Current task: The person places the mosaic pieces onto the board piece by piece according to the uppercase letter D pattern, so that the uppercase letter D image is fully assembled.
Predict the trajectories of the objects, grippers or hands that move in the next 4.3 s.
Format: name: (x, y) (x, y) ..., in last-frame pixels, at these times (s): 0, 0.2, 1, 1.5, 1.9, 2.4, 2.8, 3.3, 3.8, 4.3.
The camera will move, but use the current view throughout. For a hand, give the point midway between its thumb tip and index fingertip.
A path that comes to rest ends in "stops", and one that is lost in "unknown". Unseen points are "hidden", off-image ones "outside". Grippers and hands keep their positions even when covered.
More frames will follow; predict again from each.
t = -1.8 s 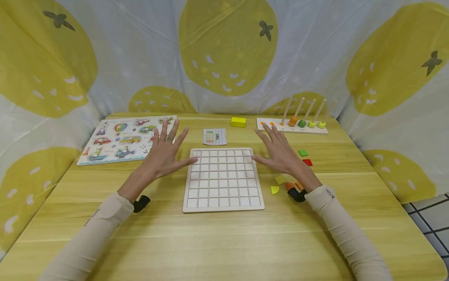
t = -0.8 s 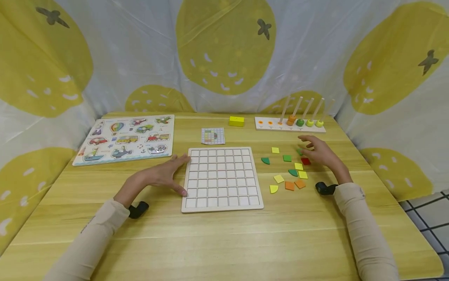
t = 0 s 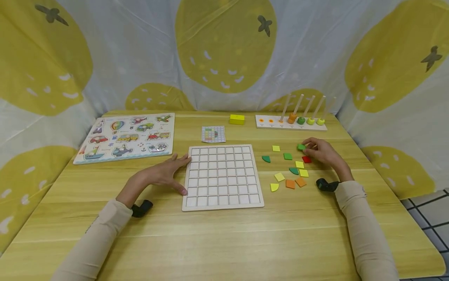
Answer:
green square tile: (301, 147) (296, 144) (256, 138) (232, 144) (219, 149) (207, 153) (205, 155) stops
right hand: (299, 147) (293, 144) (254, 138) (230, 146) (217, 150) (204, 153) (202, 156) (201, 158) (201, 158) (211, 152)

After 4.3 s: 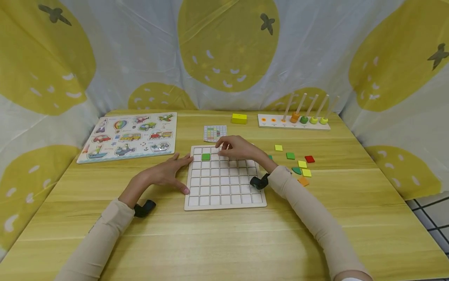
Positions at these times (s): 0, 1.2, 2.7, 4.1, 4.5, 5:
green square tile: (290, 155) (290, 155) (285, 151) (231, 149) (222, 151) (217, 155)
right hand: (213, 151) (281, 146) (282, 152) (229, 149) (219, 152) (215, 155)

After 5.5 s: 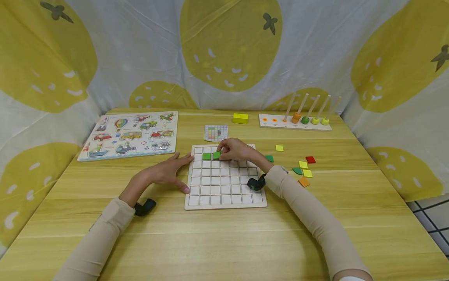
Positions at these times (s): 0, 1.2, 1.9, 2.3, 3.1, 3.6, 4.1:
right hand: (214, 156) (224, 152) (257, 148) (272, 147) (286, 147) (279, 149) (279, 150)

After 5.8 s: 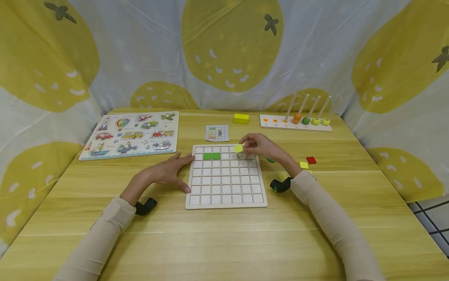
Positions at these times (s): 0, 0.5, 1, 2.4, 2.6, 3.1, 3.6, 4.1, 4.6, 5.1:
yellow square tile: (239, 148) (228, 153) (225, 155) stops
dark green quarter-circle tile: (270, 160) (270, 160) (270, 160) (270, 160) (270, 160) (270, 160) (269, 158) (270, 156) (268, 154) (261, 148)
right hand: (237, 148) (226, 153) (223, 154) (250, 148) (258, 149) (266, 156) (265, 160) (266, 158) (266, 153) (258, 148)

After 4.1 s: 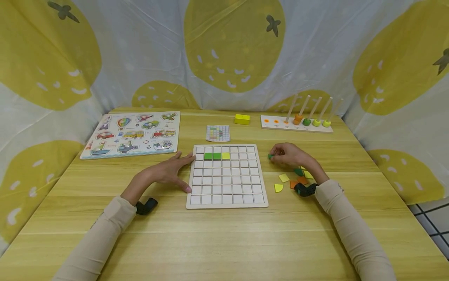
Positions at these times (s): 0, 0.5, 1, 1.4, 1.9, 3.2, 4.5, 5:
dark green quarter-circle tile: (271, 157) (269, 155) (262, 149) (249, 151) (239, 157) (235, 162) stops
right hand: (267, 158) (267, 153) (259, 149) (245, 149) (235, 155) (229, 161) (245, 156) (277, 150)

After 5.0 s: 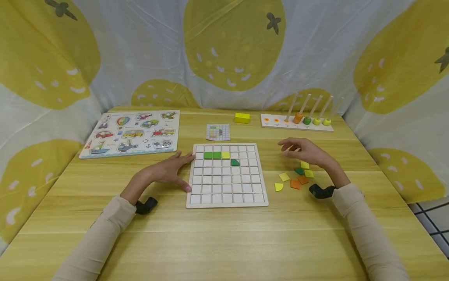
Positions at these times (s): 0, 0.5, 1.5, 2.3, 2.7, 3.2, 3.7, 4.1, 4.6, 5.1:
red square tile: (312, 160) (312, 160) (312, 160) (309, 155) (292, 149) (263, 156) (248, 161) (241, 166) (236, 169) (235, 169)
right hand: (277, 149) (303, 152) (311, 160) (307, 155) (291, 150) (262, 155) (246, 162) (239, 166) (235, 169) (234, 170)

